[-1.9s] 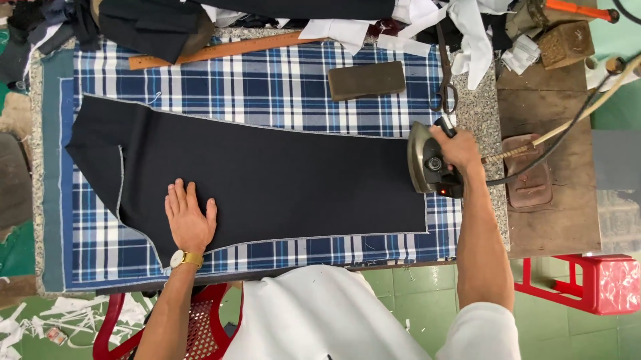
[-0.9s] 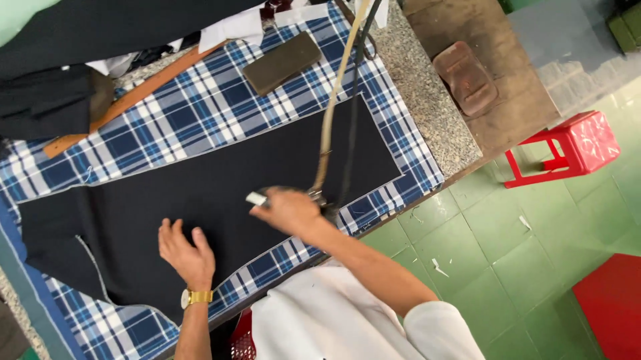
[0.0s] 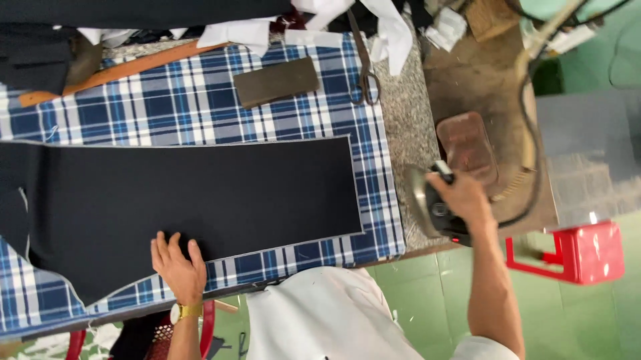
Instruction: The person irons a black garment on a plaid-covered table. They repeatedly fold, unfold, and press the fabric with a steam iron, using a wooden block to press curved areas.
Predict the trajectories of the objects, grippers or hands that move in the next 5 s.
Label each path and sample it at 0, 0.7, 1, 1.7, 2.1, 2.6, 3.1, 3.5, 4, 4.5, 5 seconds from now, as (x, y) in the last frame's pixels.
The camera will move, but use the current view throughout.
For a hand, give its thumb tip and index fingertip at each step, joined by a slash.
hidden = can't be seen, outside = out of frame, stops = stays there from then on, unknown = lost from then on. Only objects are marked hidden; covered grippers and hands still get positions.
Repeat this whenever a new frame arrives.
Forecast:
steam iron: (439, 205) (487, 147) stops
black trouser panel with gray stitched edges: (170, 205) (170, 205) (170, 205) (180, 215) (252, 190) (247, 194) (262, 213) (253, 230) (186, 228) (184, 228) (223, 198)
crumpled black fabric piece: (35, 58) (35, 58) (35, 58) (35, 58) (35, 58) (35, 58) (35, 58) (35, 58) (35, 58) (35, 58) (24, 47)
left hand: (191, 242)/(177, 234) (201, 267)/(187, 261) (194, 251)/(179, 244) (116, 252)/(106, 243) (130, 240)/(122, 230) (141, 236)/(146, 229) (234, 204)/(239, 204) (157, 258)/(173, 251) (69, 282)/(68, 255) (10, 207)/(3, 176) (7, 55)/outside
right hand: (430, 175)/(443, 185) (497, 108)/(515, 114) (373, 149)/(373, 140) (326, 160)/(346, 149) (452, 163)/(467, 159) (271, 161)/(276, 135) (245, 215)/(245, 206) (241, 235)/(232, 224) (191, 276)/(181, 270) (214, 205)/(220, 200) (317, 192)/(326, 185)

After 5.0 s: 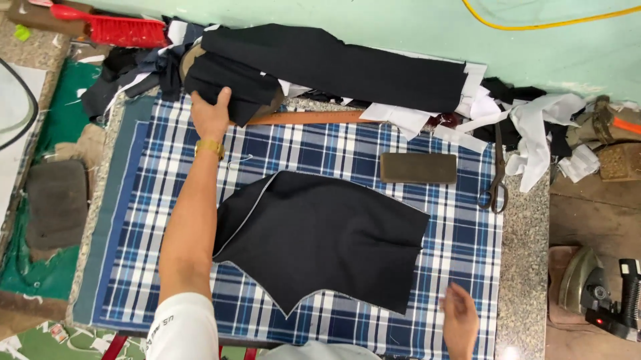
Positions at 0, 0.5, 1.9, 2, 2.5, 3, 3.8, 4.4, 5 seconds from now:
black trouser panel with gray stitched edges: (316, 235) (316, 235) (316, 235) (316, 235) (316, 235) (294, 223) (299, 238) (300, 238) (295, 235)
oval tan pressing cushion: (240, 90) (240, 90) (336, 218) (404, 260) (475, 294) (481, 308) (454, 299) (468, 308) (468, 308)
crumpled black fabric piece: (232, 80) (269, 28) (272, 153) stops
left hand: (226, 87)/(192, 91) outside (317, 226)/(282, 195) (385, 256)/(346, 222) (426, 327)/(409, 307) (408, 286)/(403, 283) (424, 342)/(422, 341) (411, 293)/(402, 272) (419, 299)/(410, 264)
right hand: (448, 292)/(452, 285) (441, 290)/(440, 284) (460, 317)/(443, 295) (487, 326)/(462, 287) (522, 307)/(516, 293) (529, 310)/(520, 296) (444, 253)/(455, 231) (441, 289)/(448, 268) (426, 296)/(437, 261)

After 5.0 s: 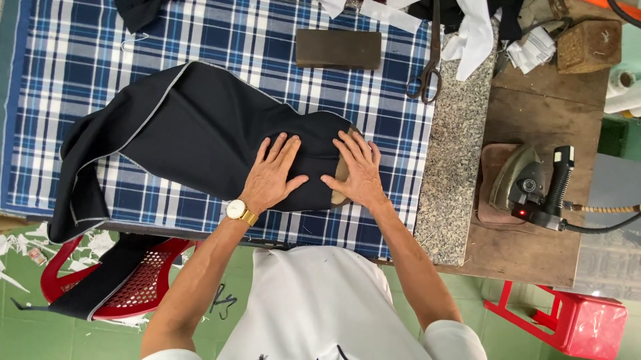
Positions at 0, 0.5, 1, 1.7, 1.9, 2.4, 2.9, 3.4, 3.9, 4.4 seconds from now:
steam iron: (529, 187) (529, 187) (532, 186) (531, 196) (517, 212) (423, 193) (373, 171) (364, 171) (341, 163) (359, 167)
left hand: (309, 178)/(299, 140) (324, 176)/(320, 139) (327, 171)/(325, 137) (329, 173)/(327, 138) (329, 174)/(327, 138) (329, 176)/(323, 132) (327, 178)/(319, 129) (292, 176)/(278, 132) (292, 185)/(273, 129) (296, 169)/(289, 126)
right hand: (319, 177)/(333, 141) (389, 161)/(406, 136) (544, 184)/(579, 171) (542, 172)/(553, 180) (527, 185)/(534, 201) (407, 169)/(420, 158) (344, 161)/(355, 146) (335, 171)/(347, 157) (303, 166)/(315, 151) (329, 170)/(339, 156)

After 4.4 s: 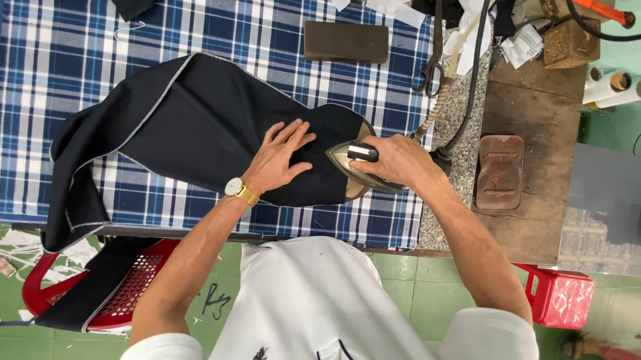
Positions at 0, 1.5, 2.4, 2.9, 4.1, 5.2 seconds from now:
steam iron: (376, 162) (324, 148) (321, 146) (345, 154) (524, 189) (516, 182)
oval tan pressing cushion: (356, 184) (356, 184) (356, 184) (356, 184) (356, 184) (357, 157)
dark wooden block: (346, 42) (353, 42) (89, 97) (214, 143) (320, 155) (272, 118)
left hand: (313, 166)/(307, 122) (335, 68)/(335, 17) (116, 139)/(109, 98) (204, 172)/(206, 138) (316, 176)/(325, 155) (280, 142)/(282, 119)
right hand: (355, 166)/(361, 152) (276, 169)/(287, 152) (267, 165)/(283, 149) (303, 163)/(317, 155) (533, 161)/(536, 189) (369, 147)/(373, 155)

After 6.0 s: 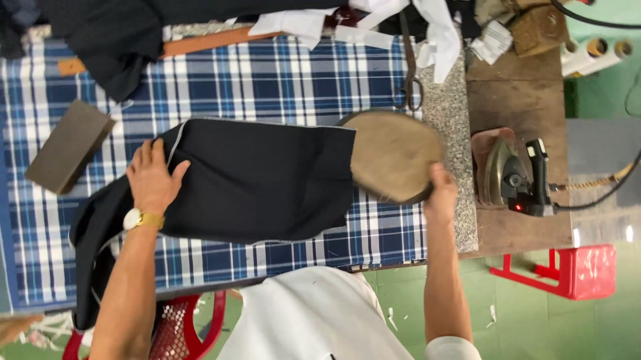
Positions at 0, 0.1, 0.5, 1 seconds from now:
black trouser panel with gray stitched edges: (235, 180) (235, 180) (231, 184) (228, 196)
oval tan pressing cushion: (393, 156) (426, 133) (457, 117) (453, 121)
left hand: (187, 162)/(159, 140) (182, 160)/(158, 141) (161, 167)/(156, 159) (127, 189)/(127, 188)
right hand: (430, 159)/(430, 163) (467, 146)/(459, 152) (481, 143)/(468, 157) (339, 145)/(338, 125)

